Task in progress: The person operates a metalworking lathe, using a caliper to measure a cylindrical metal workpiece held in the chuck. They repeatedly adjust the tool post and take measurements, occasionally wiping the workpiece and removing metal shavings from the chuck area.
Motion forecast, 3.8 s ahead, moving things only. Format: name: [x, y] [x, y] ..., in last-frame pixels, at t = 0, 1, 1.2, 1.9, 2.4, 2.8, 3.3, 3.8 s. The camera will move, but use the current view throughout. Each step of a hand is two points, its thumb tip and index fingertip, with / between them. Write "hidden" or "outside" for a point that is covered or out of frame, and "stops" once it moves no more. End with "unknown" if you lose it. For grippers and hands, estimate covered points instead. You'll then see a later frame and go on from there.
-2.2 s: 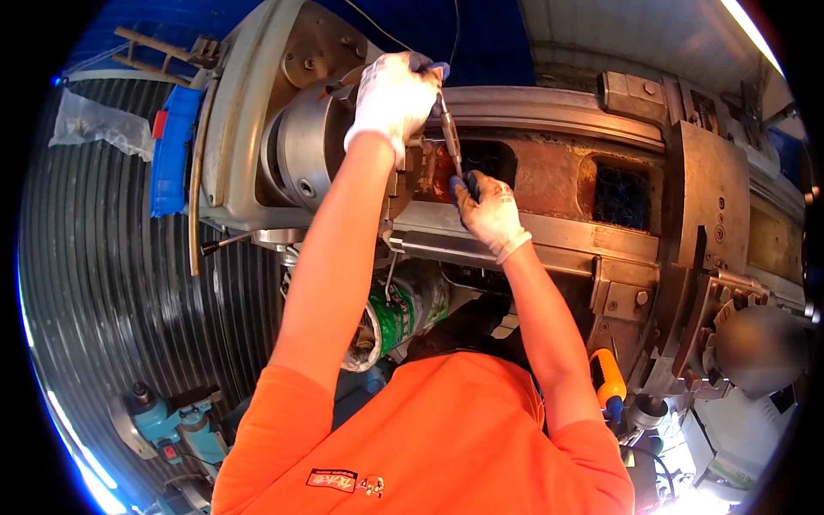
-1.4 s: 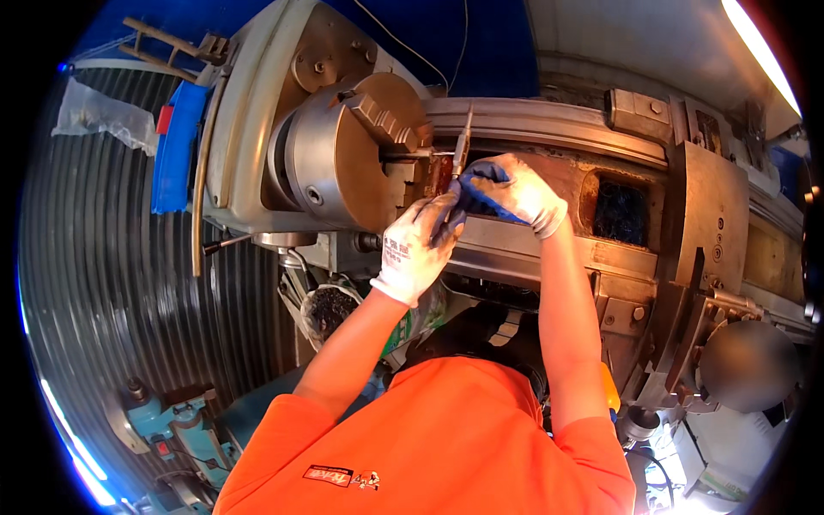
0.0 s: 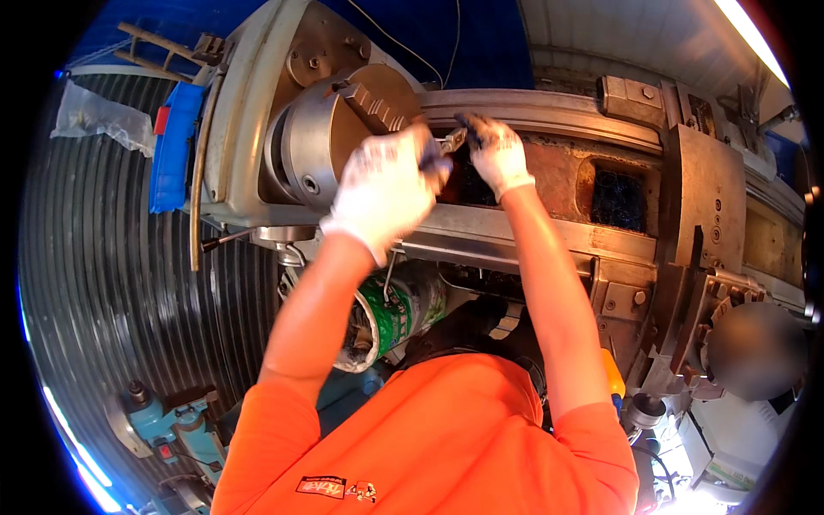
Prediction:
left hand: [439, 164]/[425, 150] [454, 212]/[463, 223] [461, 221]/[463, 216] [437, 88]/[417, 91] [444, 74]/[436, 72] [436, 132]/[409, 135] [464, 67]/[438, 69] [462, 210]/[469, 212]
right hand: [469, 137]/[464, 119] [469, 176]/[468, 173] [474, 106]/[456, 83] [458, 173]/[466, 167] [439, 199]/[438, 195] [463, 150]/[466, 132] [439, 183]/[431, 201] [471, 111]/[446, 83]

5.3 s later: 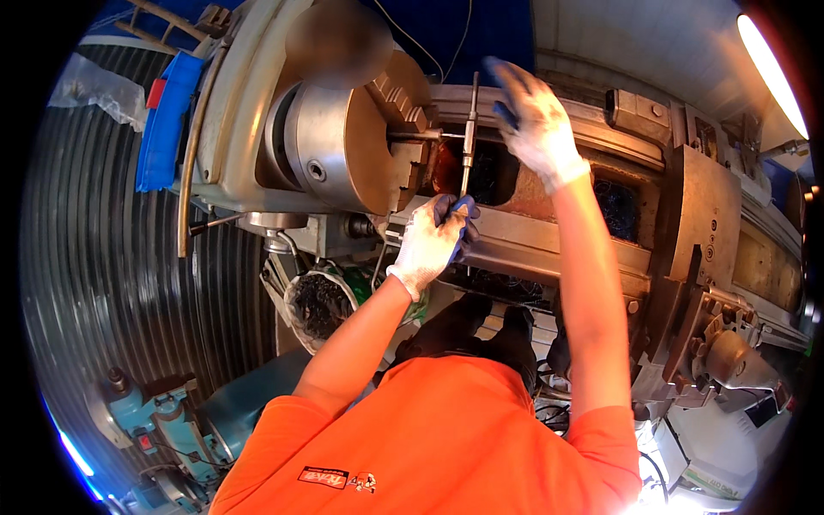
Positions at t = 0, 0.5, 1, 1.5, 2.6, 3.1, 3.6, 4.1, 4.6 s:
left hand: [467, 205]/[472, 215] [459, 202]/[453, 207] [455, 197]/[445, 195] [463, 122]/[434, 126] [463, 180]/[432, 180] [475, 66]/[452, 62] [444, 211]/[435, 199] [463, 165]/[455, 173] [475, 71]/[460, 74]
right hand: [497, 109]/[493, 69] [477, 118]/[467, 94] [476, 120]/[470, 100] [471, 150]/[474, 131] [484, 123]/[477, 104] [456, 189]/[456, 195] [496, 119]/[504, 88] [479, 140]/[475, 116] [451, 190]/[455, 181]

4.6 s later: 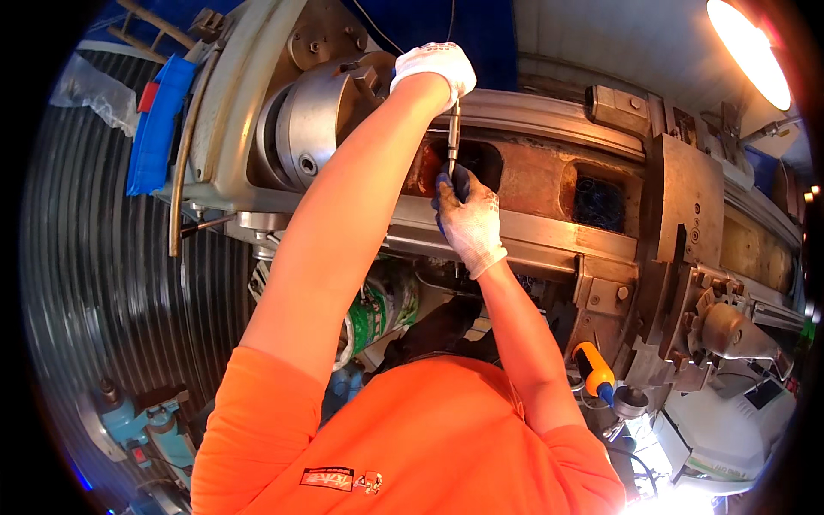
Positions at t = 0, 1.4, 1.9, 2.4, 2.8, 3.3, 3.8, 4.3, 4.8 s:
left hand: [461, 71]/[447, 74] [422, 180]/[417, 175] [449, 196]/[462, 212] [440, 184]/[437, 190] [417, 161]/[428, 171] [428, 145]/[444, 148] [473, 244]/[476, 241] [493, 344]/[496, 325] [496, 352]/[486, 345]
right hand: [440, 185]/[443, 176] [487, 141]/[480, 136] [470, 103]/[449, 81] [451, 116]/[447, 94] [467, 115]/[473, 73] [475, 361]/[494, 342] [531, 421]/[537, 416] [561, 386]/[557, 388] [576, 374]/[583, 366]

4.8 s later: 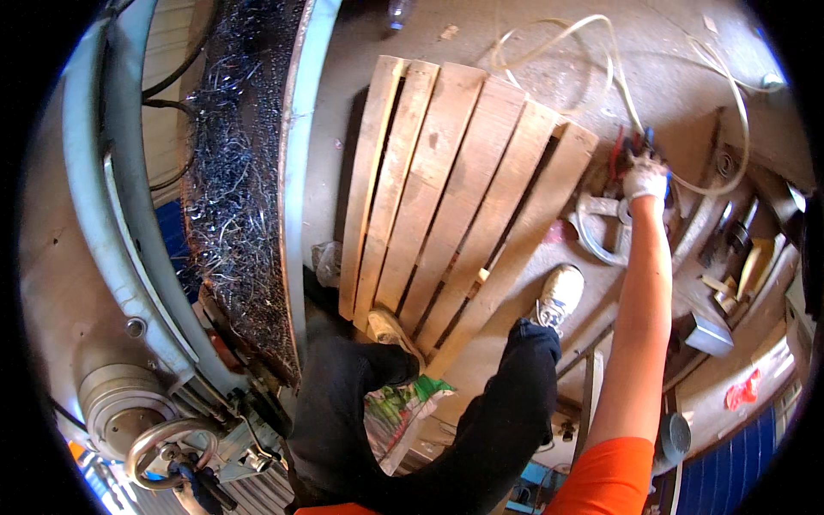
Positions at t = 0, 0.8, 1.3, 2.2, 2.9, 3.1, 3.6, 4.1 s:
red-handled pliers: [626, 157] [630, 327] hidden [133, 445] [116, 434] stops
left hand: [181, 464]/[187, 461] [218, 451]/[207, 426] [178, 476]/[177, 460] [108, 401]/[101, 372] [114, 401]/[112, 385] stops
right hand: [639, 167]/[627, 141] [649, 337]/[645, 300] unknown

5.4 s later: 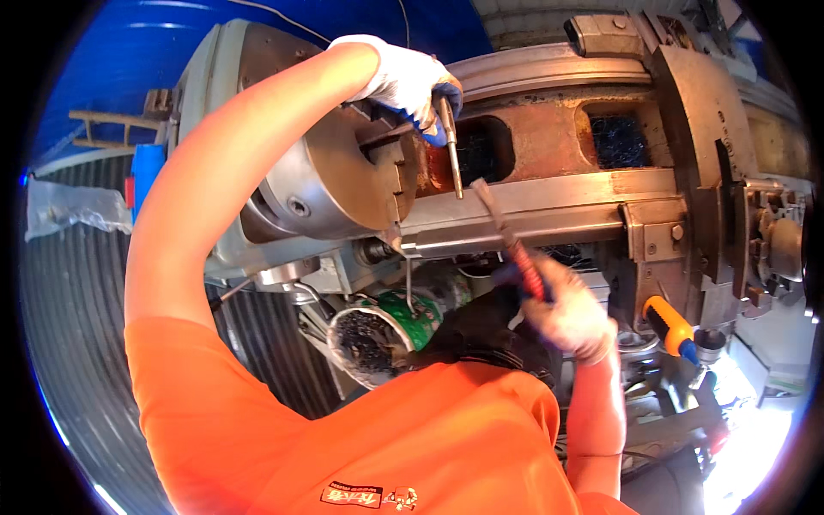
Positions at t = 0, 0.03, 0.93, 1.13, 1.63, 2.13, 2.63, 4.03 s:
steel tap wrench with tap: [445, 116] [450, 113] [461, 120] [472, 124] [457, 124] [469, 130] [456, 119] [450, 110]
red-handled pliers: [510, 239] [525, 231] [533, 148] [536, 145] [564, 154] [560, 173] [668, 341] [768, 301]
left hand: [433, 140]/[448, 116] [437, 141]/[451, 116] [465, 118]/[468, 115] [474, 109]/[482, 98] [459, 109]/[465, 103] [455, 98]/[463, 91] [486, 74]/[463, 51] [452, 230]/[467, 220]
right hand: [528, 302]/[507, 263] [545, 294]/[525, 255] [576, 166]/[590, 179] [556, 172]/[589, 162] [589, 174]/[579, 169] [592, 196]/[585, 186] [626, 438]/[645, 337] unknown

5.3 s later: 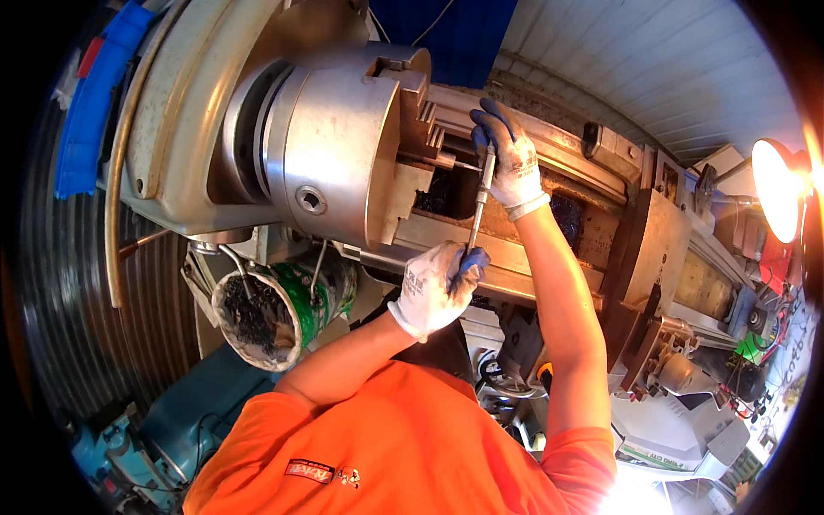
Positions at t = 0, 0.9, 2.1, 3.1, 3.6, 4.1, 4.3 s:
steel tap wrench with tap: [487, 174] [484, 150] [489, 183] [474, 165] [467, 155] [476, 170] [474, 169]
left hand: [472, 266]/[466, 255] [489, 91]/[488, 85] [492, 198]/[502, 173] [480, 227]/[474, 206] [470, 91]/[471, 85] [448, 258]/[429, 246] [465, 245]/[470, 256]
right hand: [479, 137]/[480, 114] [456, 201]/[466, 189] [469, 170]/[478, 146] [469, 146]/[469, 124] [440, 210]/[429, 226] [483, 144]/[478, 100] [476, 140]/[469, 107]

